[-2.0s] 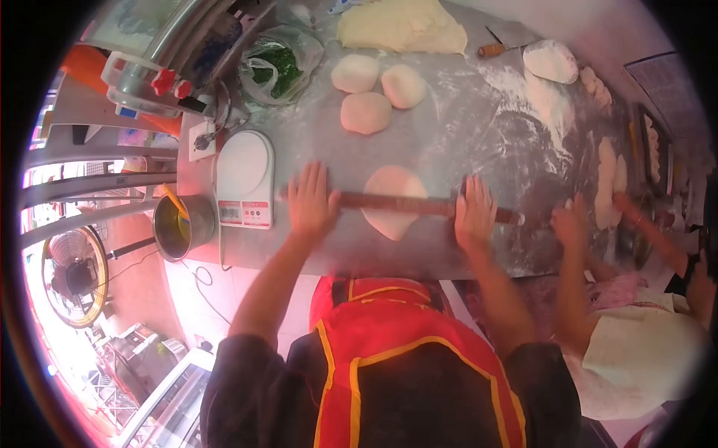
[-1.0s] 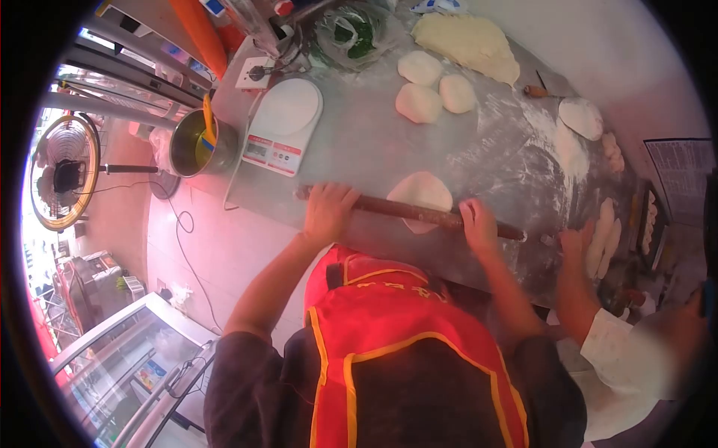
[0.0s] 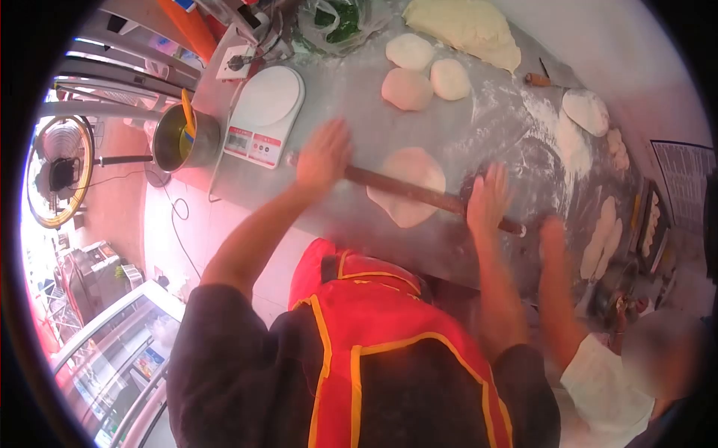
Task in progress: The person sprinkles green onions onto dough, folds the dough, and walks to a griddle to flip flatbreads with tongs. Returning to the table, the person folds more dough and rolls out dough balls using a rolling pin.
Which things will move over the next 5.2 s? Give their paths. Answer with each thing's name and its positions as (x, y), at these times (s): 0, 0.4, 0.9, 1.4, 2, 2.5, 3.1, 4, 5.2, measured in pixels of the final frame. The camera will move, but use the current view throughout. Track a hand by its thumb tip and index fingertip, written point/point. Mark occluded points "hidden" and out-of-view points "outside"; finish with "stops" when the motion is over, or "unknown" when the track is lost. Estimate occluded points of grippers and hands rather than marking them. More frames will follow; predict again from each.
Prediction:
long wooden rolling pin: (408, 190) (401, 229) (404, 195) (356, 215) (407, 209) (416, 175) (408, 231) (417, 236) (413, 226)
flat round dough sheet: (407, 186) (407, 186) (407, 186) (377, 196) (405, 184) (405, 184) (405, 184) (403, 191) (420, 184)
left hand: (350, 165)/(344, 134) (336, 227)/(326, 193) (347, 176)/(340, 144) (343, 216)/(345, 210) (347, 202)/(340, 175) (357, 155)/(348, 127) (341, 218)/(330, 188) (346, 237)/(343, 227) (340, 217)/(346, 206)
right hand: (472, 188)/(487, 170) (454, 236)/(469, 215) (461, 191)/(477, 171) (371, 168)/(374, 156) (456, 216)/(467, 198) (463, 174)/(479, 154) (456, 227)/(470, 206) (420, 176)/(426, 157) (455, 191)/(463, 192)

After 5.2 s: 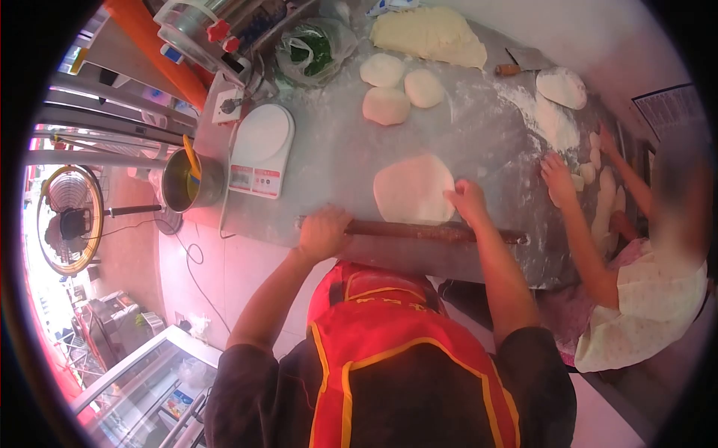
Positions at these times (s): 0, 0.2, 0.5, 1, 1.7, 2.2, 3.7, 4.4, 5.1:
long wooden rolling pin: (413, 231) (411, 217) (419, 174) (416, 203) (419, 176) (403, 218) (423, 185) (411, 226) (398, 249)
flat round dough sheet: (414, 192) (418, 190) (418, 190) (418, 190) (418, 190) (417, 189) (424, 188) (424, 188) (390, 200)
left hand: (343, 233)/(347, 221) (345, 215)/(347, 199) (364, 144)/(357, 114) (351, 195)/(343, 168) (367, 129)/(356, 102) (342, 223)/(347, 210) (372, 162)/(364, 132) (343, 218)/(344, 204) (344, 256)/(343, 247)
right hand: (448, 191)/(457, 191) (471, 227)/(480, 215) (484, 169)/(495, 152) (470, 226)/(482, 206) (490, 161)/(504, 143) (431, 158)/(441, 149) (479, 196)/(492, 176) (464, 198)/(478, 183) (368, 172)/(367, 160)

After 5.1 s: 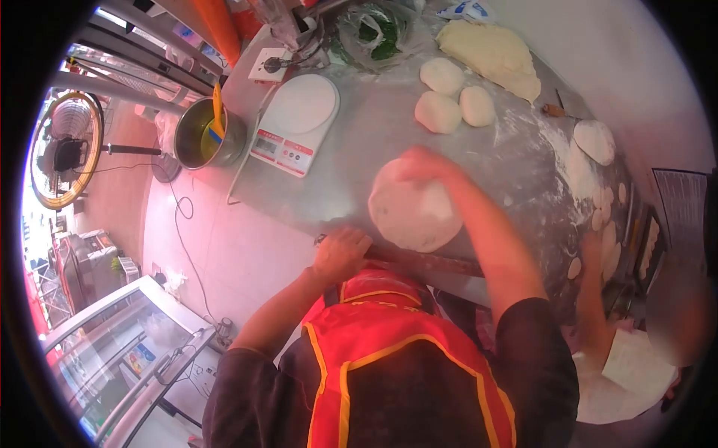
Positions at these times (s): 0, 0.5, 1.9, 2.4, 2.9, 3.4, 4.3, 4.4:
long wooden rolling pin: (421, 260) (426, 250) (443, 250) (413, 197) (404, 184) (445, 252) (543, 220) (546, 225)
flat round dough sheet: (415, 205) (449, 220) (454, 212) stops
left hand: (365, 255)/(366, 246) (367, 237)/(370, 227) (346, 248)/(349, 234) (305, 246)/(301, 233) (307, 247)/(300, 237) (348, 288)/(341, 281) (466, 171)/(465, 151) (468, 176)/(466, 157)
right hand: (404, 174)/(405, 161) (485, 238)/(488, 240) (479, 263)/(491, 240) (436, 168)/(444, 142) (429, 151)/(431, 124) (453, 218)/(462, 192) (516, 266)/(528, 267) (513, 255)/(530, 252)

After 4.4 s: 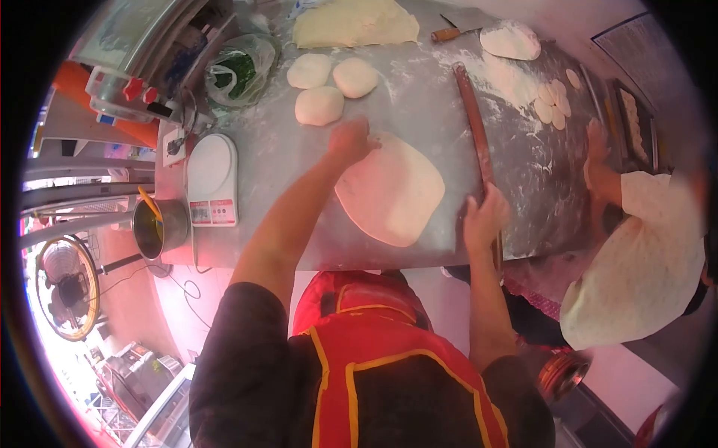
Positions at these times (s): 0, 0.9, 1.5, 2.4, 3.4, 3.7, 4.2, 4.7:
long wooden rolling pin: (481, 151) (510, 169) (410, 181) (359, 149) (407, 221) (462, 212) (411, 217) (342, 237)
flat round dough sheet: (390, 189) (405, 177) stops
left hand: (376, 147)/(366, 131) (349, 180)/(363, 175) (351, 189)/(348, 159) (306, 156)/(294, 132) (397, 209)/(404, 184) (498, 192)/(506, 167) (424, 188)/(437, 163) (316, 215)/(320, 202)
right hand: (467, 200)/(484, 188) (455, 213)/(465, 200) (450, 236)/(456, 218) (438, 138)/(446, 114) (433, 303)/(439, 301) (448, 306)/(455, 306) (411, 310)/(423, 305) (421, 286)/(427, 281)

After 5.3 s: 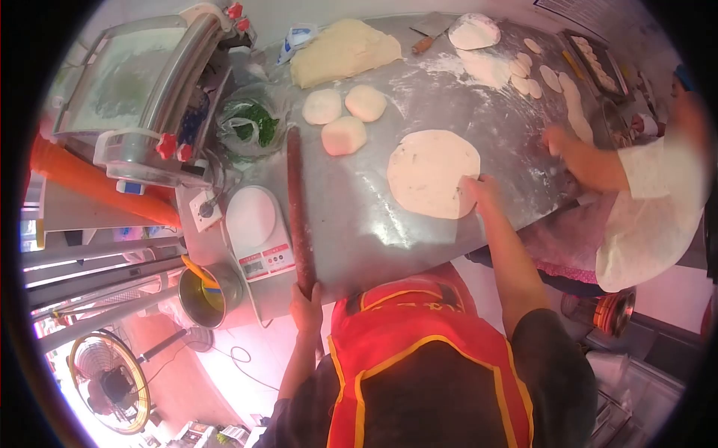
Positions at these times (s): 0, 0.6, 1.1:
long wooden rolling pin: (298, 224) (326, 201) hidden
flat round dough sheet: (433, 172) (393, 151) (314, 35)
left hand: (318, 284)/(304, 284) (394, 166)/(387, 161) (366, 12)/(352, 4)
right hand: (465, 180)/(470, 179) (408, 181)/(405, 178) (471, 96)/(474, 84)

